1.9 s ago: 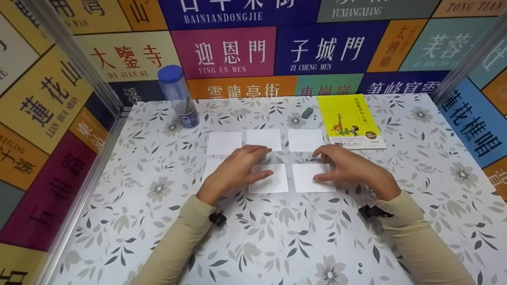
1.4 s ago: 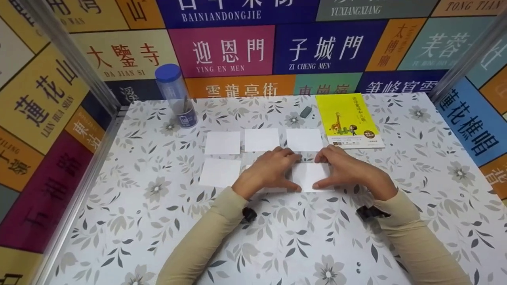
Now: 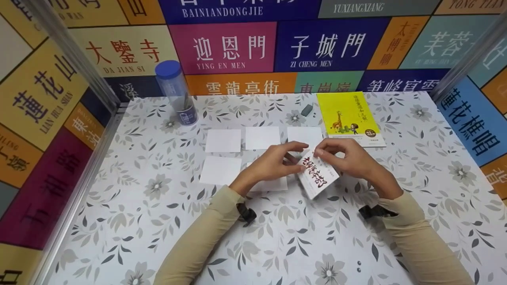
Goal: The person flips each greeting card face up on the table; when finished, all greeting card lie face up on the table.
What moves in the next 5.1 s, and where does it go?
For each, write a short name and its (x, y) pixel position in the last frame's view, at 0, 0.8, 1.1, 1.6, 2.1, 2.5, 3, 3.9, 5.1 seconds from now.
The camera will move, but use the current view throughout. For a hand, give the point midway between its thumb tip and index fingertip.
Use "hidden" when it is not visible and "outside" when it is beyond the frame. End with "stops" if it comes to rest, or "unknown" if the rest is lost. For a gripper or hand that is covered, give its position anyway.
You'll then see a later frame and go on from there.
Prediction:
greeting card with plum blossoms: (271, 183) (271, 183) (271, 183) (271, 183) (271, 183) (271, 183) (267, 176) (267, 173) (267, 166)
left hand: (312, 154) (304, 159) (303, 164) (303, 165) (281, 158) (266, 157) (265, 164) (266, 161) (260, 147)
right hand: (322, 151) (324, 157) (324, 158) (325, 157) (309, 158) (282, 164) (279, 171) (276, 165) (274, 144)

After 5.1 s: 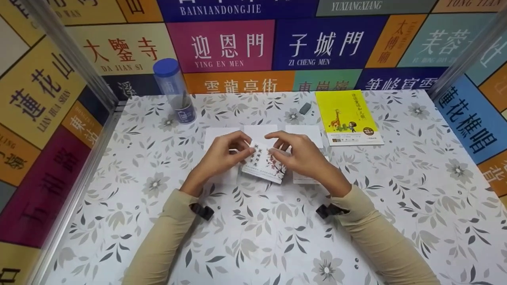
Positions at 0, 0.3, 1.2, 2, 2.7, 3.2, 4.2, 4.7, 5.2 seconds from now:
left hand: (259, 145) (256, 146) (255, 162) (251, 156) (233, 150) (218, 154) (217, 166) (216, 166) (214, 150)
right hand: (272, 142) (275, 154) (276, 170) (277, 166) (234, 167) (230, 173) (231, 166) (230, 165) (225, 153)

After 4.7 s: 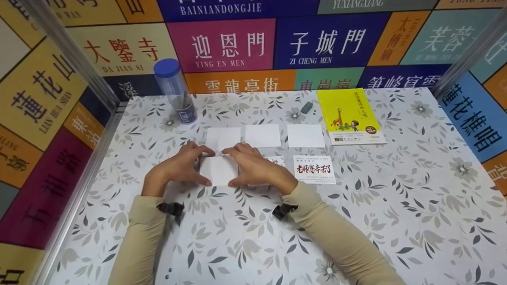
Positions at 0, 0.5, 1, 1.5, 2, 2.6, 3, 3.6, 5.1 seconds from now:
greeting card with red 师恩难忘 calligraphy: (218, 170) (216, 164) (215, 156) (217, 158) (219, 155) (216, 171) stops
left hand: (217, 166) (215, 151) (217, 140) (221, 149) (218, 141) (210, 159) (211, 152) (249, 138) (303, 135)
right hand: (231, 165) (227, 154) (217, 149) (218, 152) (227, 145) (230, 170) (227, 169) (279, 138) (315, 143)

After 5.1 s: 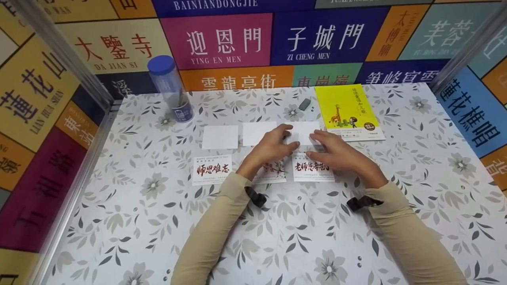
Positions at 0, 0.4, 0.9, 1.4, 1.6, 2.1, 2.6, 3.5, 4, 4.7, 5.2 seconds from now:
greeting card with sunflowers: (304, 133) (304, 133) (304, 132) (305, 131) (306, 130) (314, 124) (308, 125) (306, 131) stops
left hand: (301, 132) (299, 129) (300, 127) (304, 126) (307, 118) (312, 111) (293, 119) (300, 138) (300, 140) (249, 122) (244, 126)
right hand: (313, 141) (313, 141) (314, 143) (316, 137) (315, 134) (319, 120) (328, 115) (326, 133) (323, 135) (298, 135) (276, 134)

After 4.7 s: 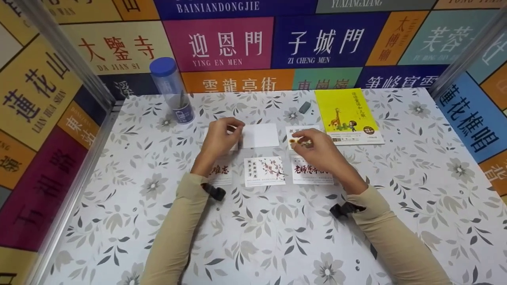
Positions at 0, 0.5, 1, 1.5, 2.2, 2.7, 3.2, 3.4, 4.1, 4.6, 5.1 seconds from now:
greeting card with red 桃李满天下 calligraphy: (261, 135) (261, 135) (259, 134) (259, 133) (261, 134) (270, 120) (266, 124) (264, 130) (261, 137) stops
left hand: (249, 124) (244, 128) (250, 132) (251, 130) (267, 129) (269, 130) (258, 127) (256, 130) (256, 137) (258, 139) (244, 128)
right hand: (297, 138) (275, 136) (277, 140) (275, 144) (272, 130) (286, 117) (283, 120) (280, 129) (276, 145) (273, 141) (247, 141)

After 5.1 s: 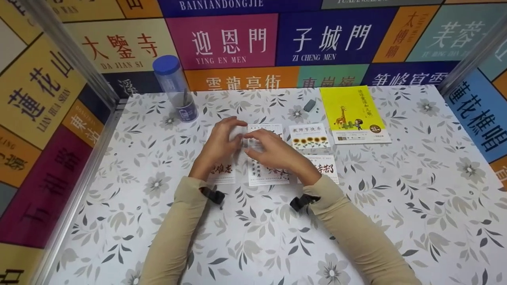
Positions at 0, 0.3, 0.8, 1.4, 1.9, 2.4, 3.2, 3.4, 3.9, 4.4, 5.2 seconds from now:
greeting card with pink illustration: (214, 137) (214, 137) (214, 137) (214, 137) (219, 136) (212, 135) (213, 135) (213, 133) (212, 130) (228, 114) (213, 130)
left hand: (248, 127) (231, 124) (218, 131) (221, 129) (224, 131) (221, 136) (220, 133) (220, 129) (226, 116) (231, 115) (208, 129)
right hand: (250, 140) (235, 146) (234, 146) (236, 150) (238, 151) (239, 150) (239, 142) (238, 143) (233, 129) (245, 117) (236, 142)

